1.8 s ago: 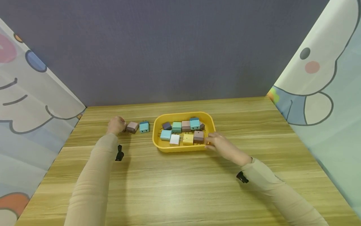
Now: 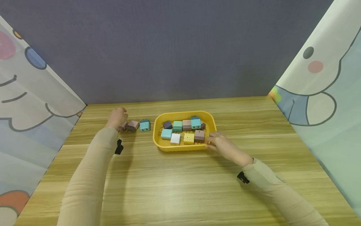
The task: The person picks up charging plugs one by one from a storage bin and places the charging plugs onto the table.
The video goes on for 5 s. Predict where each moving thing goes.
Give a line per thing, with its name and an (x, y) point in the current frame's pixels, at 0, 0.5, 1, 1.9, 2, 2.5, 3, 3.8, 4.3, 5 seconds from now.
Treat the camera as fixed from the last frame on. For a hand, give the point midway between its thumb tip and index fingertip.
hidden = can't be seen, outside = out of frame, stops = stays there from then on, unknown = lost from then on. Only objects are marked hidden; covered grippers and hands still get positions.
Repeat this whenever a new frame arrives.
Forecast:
left hand: (122, 113) (134, 107) (151, 105) (173, 105) (176, 106) (187, 108) (193, 113) (200, 119) stops

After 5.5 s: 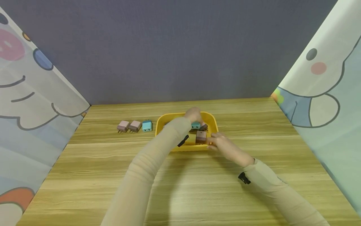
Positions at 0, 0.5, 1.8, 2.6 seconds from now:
blue charging plug: (196, 125) (192, 124) (178, 118) (160, 113)
left hand: (201, 118) (200, 118) (184, 116) (164, 110)

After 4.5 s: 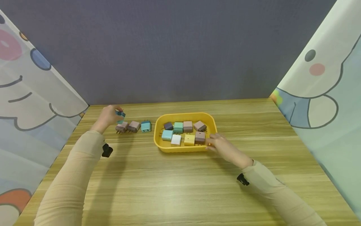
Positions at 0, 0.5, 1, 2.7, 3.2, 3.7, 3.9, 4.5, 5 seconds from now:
blue charging plug: (121, 116) (115, 119) (111, 121) (110, 129) stops
left hand: (118, 114) (111, 116) (107, 118) (105, 127) (106, 127) unknown

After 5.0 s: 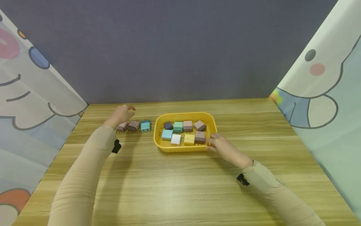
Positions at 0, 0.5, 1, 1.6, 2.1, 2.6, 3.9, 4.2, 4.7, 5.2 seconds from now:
left hand: (131, 111) (143, 110) (163, 113) (181, 121) (194, 127) (204, 135) (202, 141) (202, 142) (202, 141) (202, 137)

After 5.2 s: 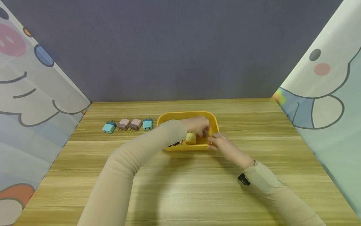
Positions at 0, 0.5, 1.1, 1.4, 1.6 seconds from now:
pink charging plug: (204, 132) (202, 130) (197, 128) (194, 128) (192, 127)
left hand: (204, 136) (201, 134) (198, 132) (196, 131) (194, 130)

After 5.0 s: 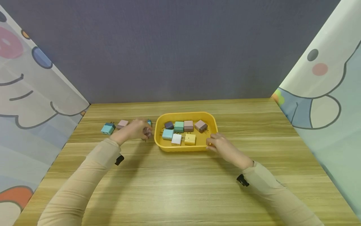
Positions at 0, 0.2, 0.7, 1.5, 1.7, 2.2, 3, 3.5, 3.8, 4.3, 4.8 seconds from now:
left hand: (147, 136) (147, 137) (147, 141) (148, 142) (148, 143) (148, 143) (150, 135) (154, 130) (159, 129) (170, 129) (180, 131)

